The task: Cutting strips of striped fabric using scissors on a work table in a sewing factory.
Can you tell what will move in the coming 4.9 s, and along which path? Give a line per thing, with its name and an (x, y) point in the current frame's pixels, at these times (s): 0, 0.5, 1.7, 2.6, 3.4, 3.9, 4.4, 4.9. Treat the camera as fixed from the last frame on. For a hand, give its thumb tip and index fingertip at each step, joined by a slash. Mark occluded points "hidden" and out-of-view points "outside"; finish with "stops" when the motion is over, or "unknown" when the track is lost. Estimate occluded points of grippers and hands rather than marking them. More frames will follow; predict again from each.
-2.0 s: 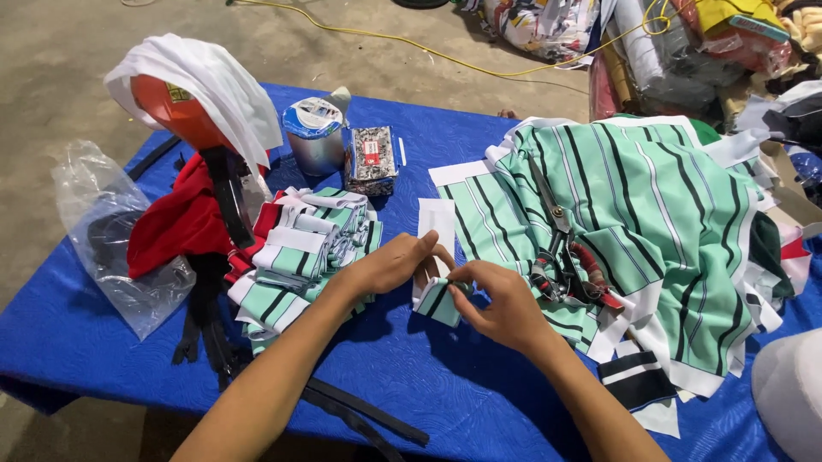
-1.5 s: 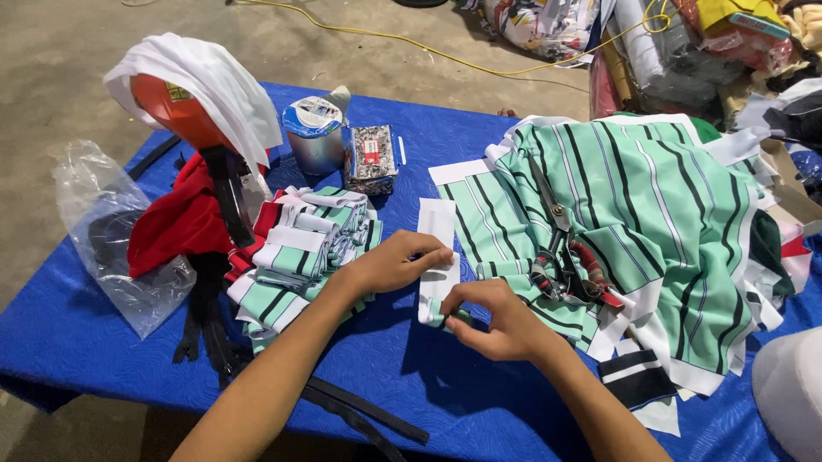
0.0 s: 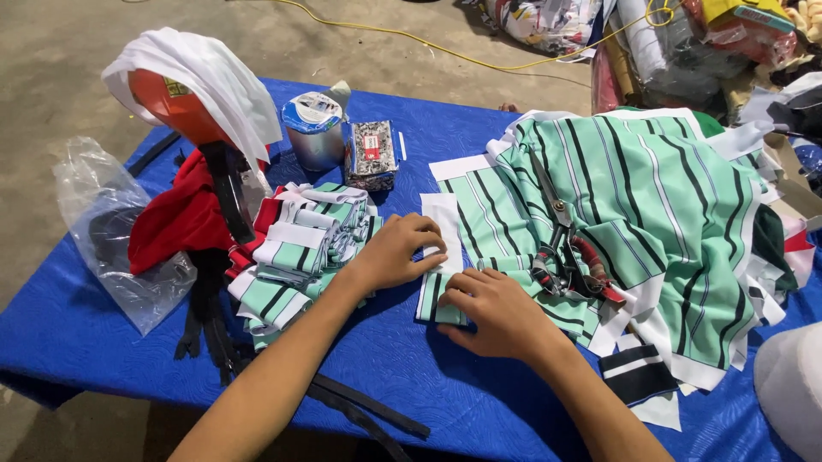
left hand: (444, 259)/(441, 254) (447, 263)/(445, 254) (452, 250)/(444, 253) (441, 261)/(439, 245) (455, 267)/(452, 261) (444, 273)/(438, 254) (450, 287)/(439, 276) (447, 281)/(446, 260)
right hand: (443, 327)/(450, 308) (442, 326)/(444, 324) (439, 318)/(441, 301) (444, 309)/(453, 305) (447, 277)/(445, 264) (451, 275)/(453, 249) (451, 282)/(450, 255) (451, 284)/(452, 272)

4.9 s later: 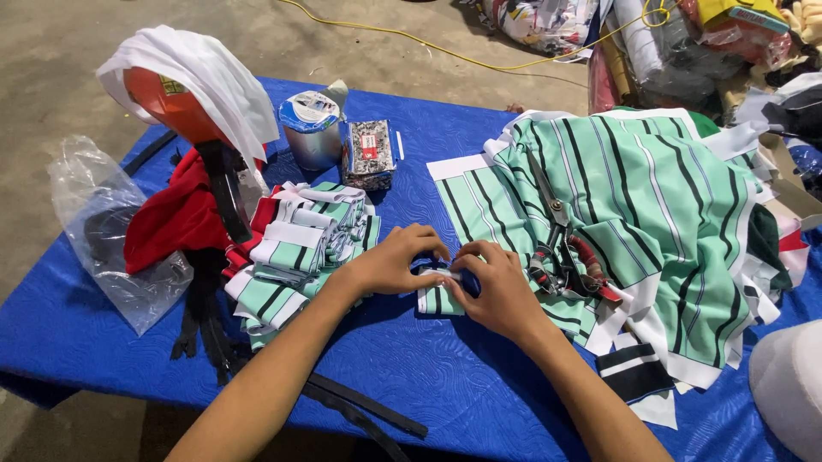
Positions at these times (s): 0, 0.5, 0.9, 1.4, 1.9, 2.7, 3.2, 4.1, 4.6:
small mint striped fabric strip: (439, 293) (450, 264) (453, 260) (446, 254) (457, 246) (459, 247) (475, 231) (320, 181) (309, 205)
left hand: (446, 281)/(444, 259) (441, 265)/(448, 250) (448, 260)/(459, 241) (439, 239)/(458, 236) (445, 256)/(454, 234) (449, 255)/(466, 235) (448, 232)/(453, 220) (446, 241)/(435, 243) (455, 246)/(442, 245)
right hand: (449, 283)/(451, 271) (459, 263)/(466, 254) (467, 257)/(469, 248) (462, 259)/(457, 253) (464, 259)/(470, 245) (468, 259)/(470, 242) (485, 243)/(483, 225) (333, 190)/(333, 172) (318, 211)/(316, 198)

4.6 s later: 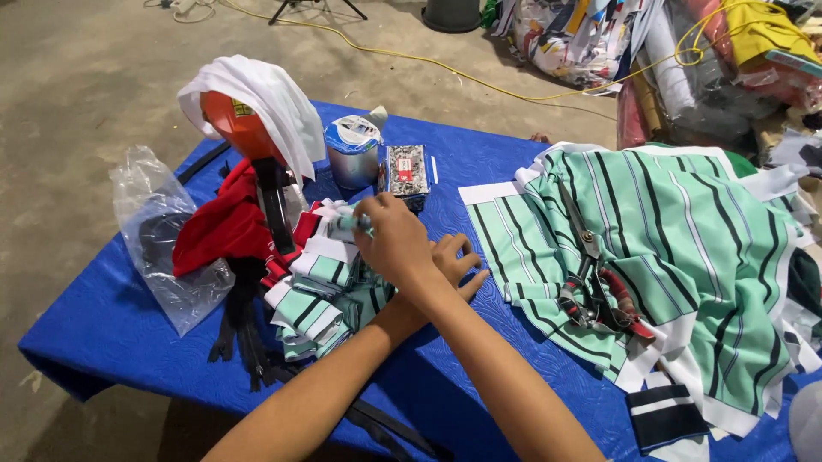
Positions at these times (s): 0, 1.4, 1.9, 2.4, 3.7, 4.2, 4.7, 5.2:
large scissors with cloth-wrapped handles: (591, 257) (601, 256) (597, 261) (611, 223) (595, 234) (584, 236) (576, 326) (550, 343)
left hand: (487, 271)/(474, 270) (541, 287)/(526, 254) (566, 296)/(537, 257) (487, 227)/(483, 193) (507, 300)/(491, 253) (496, 276)/(484, 272) (503, 230)/(504, 212) (529, 197)/(526, 174)
right hand: (360, 230)/(359, 217) (585, 295)/(613, 293) (586, 285)/(605, 307) (684, 240)/(610, 258) (628, 252)/(572, 266) (635, 258)/(579, 274) (651, 377)/(571, 393) (610, 381)/(546, 417)

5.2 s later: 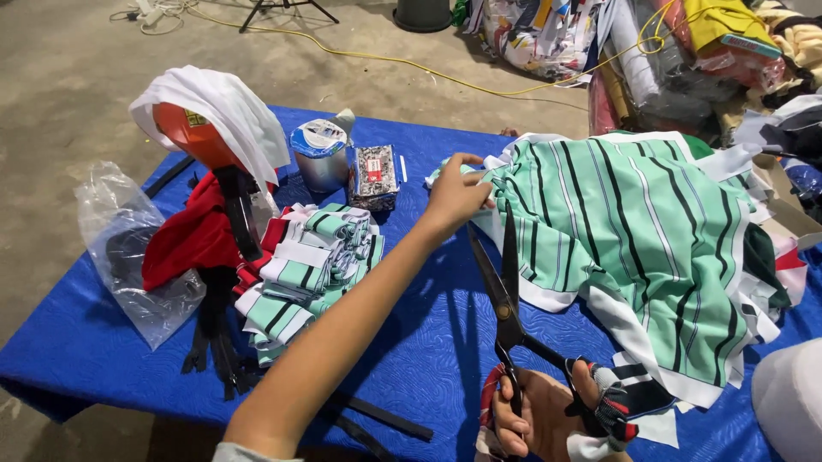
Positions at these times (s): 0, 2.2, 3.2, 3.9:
large scissors with cloth-wrapped handles: (509, 327) (475, 326) stops
left hand: (485, 187)/(483, 166) (446, 263)/(439, 241) stops
right hand: (565, 359)/(507, 398) (491, 393)/(480, 444) (490, 344)/(483, 399) (494, 350)/(467, 380)

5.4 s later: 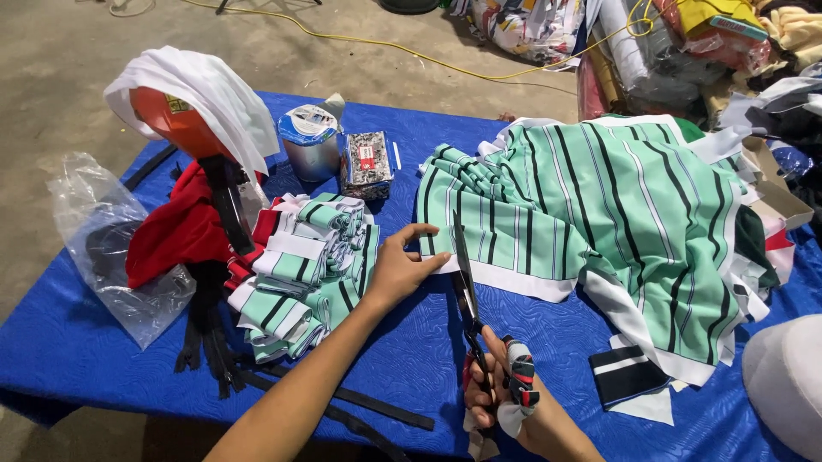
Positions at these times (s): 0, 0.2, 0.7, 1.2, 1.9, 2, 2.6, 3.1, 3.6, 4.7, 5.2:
large scissors with cloth-wrapped handles: (470, 314) (469, 313) (468, 313) (466, 309) (464, 304) (464, 304) (465, 306) (464, 302) stops
right hand: (485, 327)/(477, 379) (484, 328)/(478, 378) (482, 327)/(473, 381) (481, 325)/(472, 373) (475, 318)/(469, 370) (476, 319)/(469, 370) (479, 320)/(471, 372) (478, 314)/(469, 366) stops

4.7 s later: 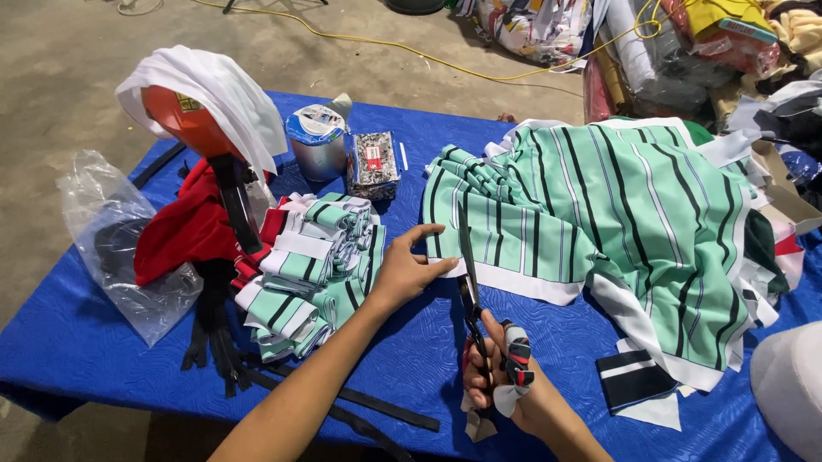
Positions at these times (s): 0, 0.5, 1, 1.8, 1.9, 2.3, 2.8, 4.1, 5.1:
large scissors with cloth-wrapped handles: (471, 300) (470, 300) (470, 296) (469, 294) (469, 294) (469, 293) (471, 291) (468, 287) (588, 206)
left hand: (456, 261)/(445, 229) (455, 261)/(444, 229) (455, 263)/(444, 231) (455, 264)/(445, 229) (456, 265)/(444, 230) (455, 265)/(444, 229) (454, 264)/(444, 228) (455, 265)/(444, 228) (492, 266)/(500, 253)
right hand: (487, 314)/(477, 363) (482, 313)/(477, 363) (484, 310)/(474, 359) (481, 308)/(473, 357) (483, 307)/(472, 357) (478, 305)/(470, 352) (481, 303)/(473, 351) (480, 299)/(473, 347) (645, 225)/(600, 258)

